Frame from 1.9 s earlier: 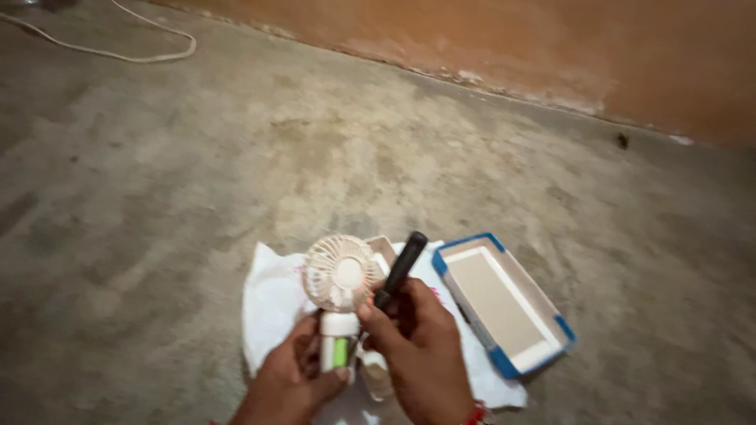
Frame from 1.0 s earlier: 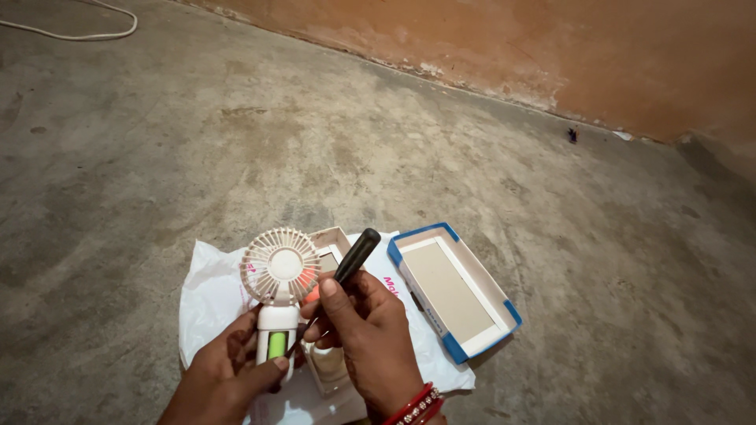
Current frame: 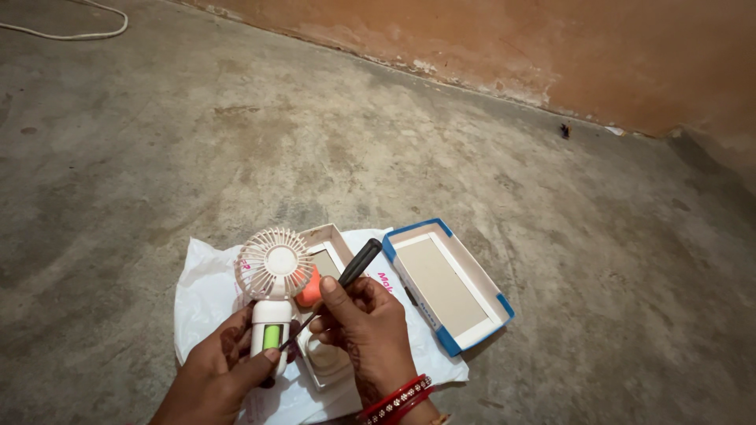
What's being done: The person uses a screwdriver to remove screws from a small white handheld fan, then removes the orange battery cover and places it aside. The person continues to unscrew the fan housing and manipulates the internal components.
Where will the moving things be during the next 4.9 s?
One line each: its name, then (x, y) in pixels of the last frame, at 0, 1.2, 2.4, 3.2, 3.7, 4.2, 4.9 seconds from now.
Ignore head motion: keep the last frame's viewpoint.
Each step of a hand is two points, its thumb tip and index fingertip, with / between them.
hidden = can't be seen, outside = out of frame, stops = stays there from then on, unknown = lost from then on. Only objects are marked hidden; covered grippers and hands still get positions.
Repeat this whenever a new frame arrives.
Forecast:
small white handheld fan: (274, 296) (310, 290) (311, 290) (305, 283) (295, 286) (282, 283) (284, 289)
black screwdriver: (332, 293) (330, 281) (341, 279) (334, 284) (323, 300) (317, 290) (321, 304)
left hand: (277, 348)/(277, 310) (275, 322)/(299, 308) (267, 315)/(302, 301) (257, 313)/(291, 300) (258, 320)/(281, 300) (247, 322)/(274, 302) (250, 323)/(276, 306)
right hand: (327, 278)/(328, 292) (307, 290)/(319, 274) (335, 276)/(330, 268) (322, 289)/(329, 276) (287, 300)/(310, 287) (309, 300)/(307, 272) (299, 307)/(309, 288)

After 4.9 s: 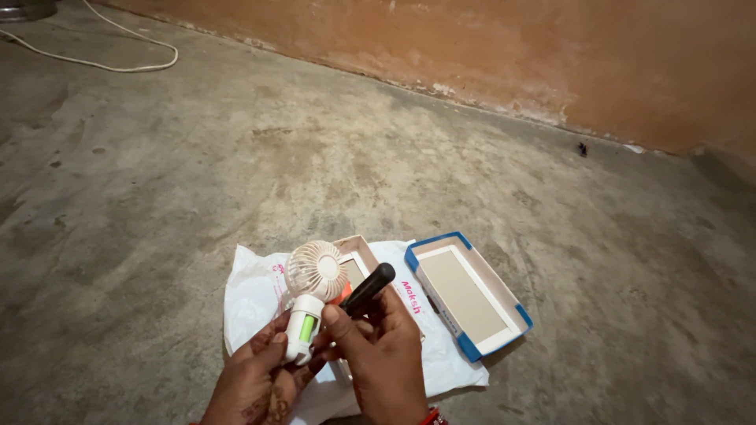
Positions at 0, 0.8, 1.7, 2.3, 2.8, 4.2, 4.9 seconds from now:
small white handheld fan: (311, 296) (307, 288) (292, 277) (282, 272) (277, 295) (273, 297) (282, 304)
black screwdriver: (347, 307) (364, 305) (367, 309) (403, 295) (415, 305) (353, 285) (344, 334)
orange battery cover: (343, 293) (343, 293) (343, 293) (343, 293) (343, 293) (339, 268) (305, 314)
left hand: (281, 327)/(303, 312) (274, 318)/(296, 303) (269, 310)/(294, 291) (282, 313)/(294, 287) (282, 336)/(260, 311) (269, 354)/(234, 329) (298, 309)/(305, 302)
right hand: (329, 309)/(336, 293) (338, 304)/(357, 306) (335, 306)/(354, 310) (383, 281)/(383, 294) (396, 295)/(394, 285) (341, 289)/(355, 270) (307, 347)/(333, 318)

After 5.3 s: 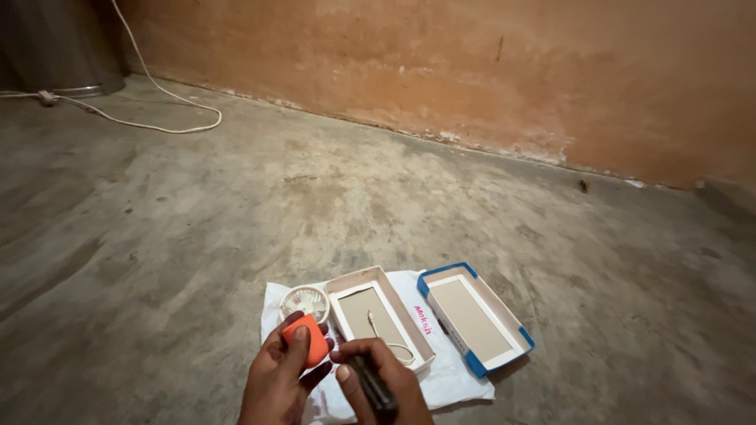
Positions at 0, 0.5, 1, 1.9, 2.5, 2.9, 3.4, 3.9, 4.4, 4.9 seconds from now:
black screwdriver: (360, 368) (369, 349) (386, 328) (364, 334) (377, 340) (365, 341) (367, 344) (368, 341) (382, 332) (400, 337)
orange battery cover: (306, 341) (293, 346) (305, 366) (329, 354) (343, 362) (335, 356) (341, 351) (345, 355) (330, 338) (299, 324)
left hand: (298, 328)/(305, 318) (270, 320)/(293, 319) (296, 330)/(318, 356) (313, 339)/(323, 355) (332, 357)/(338, 361) (323, 353)/(334, 356) (336, 359)/(340, 354) (329, 355)/(335, 369) (321, 339)/(322, 344) (281, 336)/(289, 325)
right hand: (341, 369)/(345, 355) (351, 343)/(357, 337) (384, 317)/(370, 328) (356, 335)/(349, 335) (361, 330)/(366, 349) (349, 347)/(360, 334) (351, 344)/(357, 357) (353, 347)/(356, 344) (366, 336)/(371, 330) (387, 335)/(398, 326)

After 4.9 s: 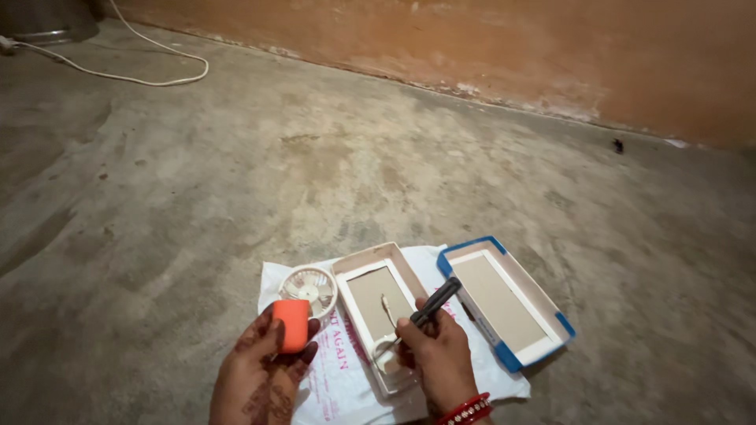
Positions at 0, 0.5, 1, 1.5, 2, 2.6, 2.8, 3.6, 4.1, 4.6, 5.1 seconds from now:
small white handheld fan: (310, 299) (310, 299) (310, 299) (310, 299) (310, 312) (302, 295) (304, 282) (343, 279) (345, 269) (357, 275) (369, 289)
black screwdriver: (417, 320) (407, 306) (413, 301) (405, 308) (401, 308) (398, 311) (397, 316) (371, 290) (371, 290) (371, 290) hidden
orange battery cover: (291, 326) (290, 317) (321, 328) (359, 343) (359, 343) (359, 343) (359, 343) (359, 343) (359, 343) (359, 343) hidden
left hand: (275, 320)/(285, 306) (291, 324)/(289, 311) (326, 340)/(303, 334) (326, 354)/(309, 332) (314, 349)/(270, 317) (305, 319)/(277, 311) (302, 306)/(300, 301) (340, 329)/(331, 297) (350, 327)/(330, 289) (354, 327)/(341, 293) (365, 345)/(350, 303)
right hand: (401, 319)/(413, 306) (408, 311)/(418, 297) (411, 308)/(417, 297) (401, 316)/(412, 299) (393, 319)/(406, 302) (392, 319)/(397, 303) (389, 324)/(392, 307) (387, 310)/(391, 293) (364, 317)/(362, 304) (364, 321)/(358, 305) (371, 336)/(369, 321)

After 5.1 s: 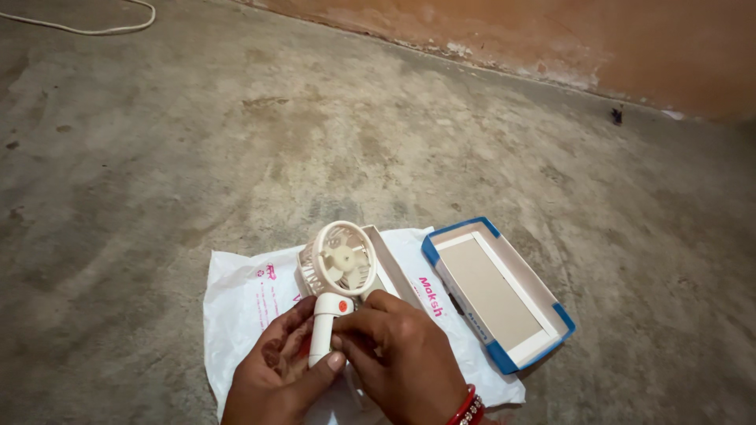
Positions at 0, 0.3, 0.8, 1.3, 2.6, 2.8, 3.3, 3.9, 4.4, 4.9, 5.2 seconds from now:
small white handheld fan: (335, 293) (336, 292) (337, 296) (340, 296) (342, 297) (339, 299) (337, 298) (339, 294) (325, 281) (313, 265) (294, 280)
left hand: (334, 352)/(319, 298) (334, 358)/(322, 297) (334, 360)/(328, 304) (329, 351)/(323, 305) (319, 342)/(321, 313) (316, 345)/(317, 315) (314, 343)/(317, 314) (322, 344)/(317, 306) (304, 338)/(305, 298) (297, 323)/(300, 286) (290, 310)/(292, 295)
right hand: (339, 345)/(338, 327) (340, 341)/(344, 330) (340, 343)/(335, 331) (338, 339)/(347, 336) (343, 325)/(355, 322) (342, 326)/(352, 322) (341, 324)/(353, 323) (340, 328)/(348, 322) (362, 301)/(359, 301) (323, 329)/(324, 302) (312, 348)/(313, 313)

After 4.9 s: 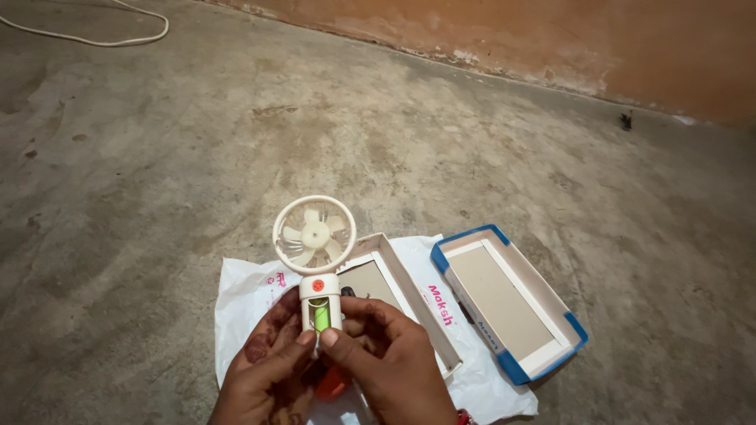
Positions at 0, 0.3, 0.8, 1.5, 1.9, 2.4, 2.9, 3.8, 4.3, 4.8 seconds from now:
small white handheld fan: (318, 270) (299, 285) (297, 290) (283, 301) (285, 303) (298, 304) (306, 298) (298, 283) (302, 284) (313, 289)
left hand: (302, 328)/(305, 292) (295, 316)/(297, 301) (299, 320)/(297, 307) (313, 316)/(328, 296) (302, 334)/(307, 306) (316, 329)/(318, 310) (313, 329)/(314, 311) (286, 315)/(306, 299) (294, 322)/(307, 300) (314, 328)/(312, 298)
right hand: (328, 334)/(329, 307) (318, 354)/(318, 319) (318, 353)/(318, 324) (347, 314)/(332, 302) (327, 336)/(326, 312) (328, 326)/(334, 314) (331, 328)/(335, 330) (314, 338)/(318, 315) (314, 338)/(319, 324) (336, 328)/(333, 323)

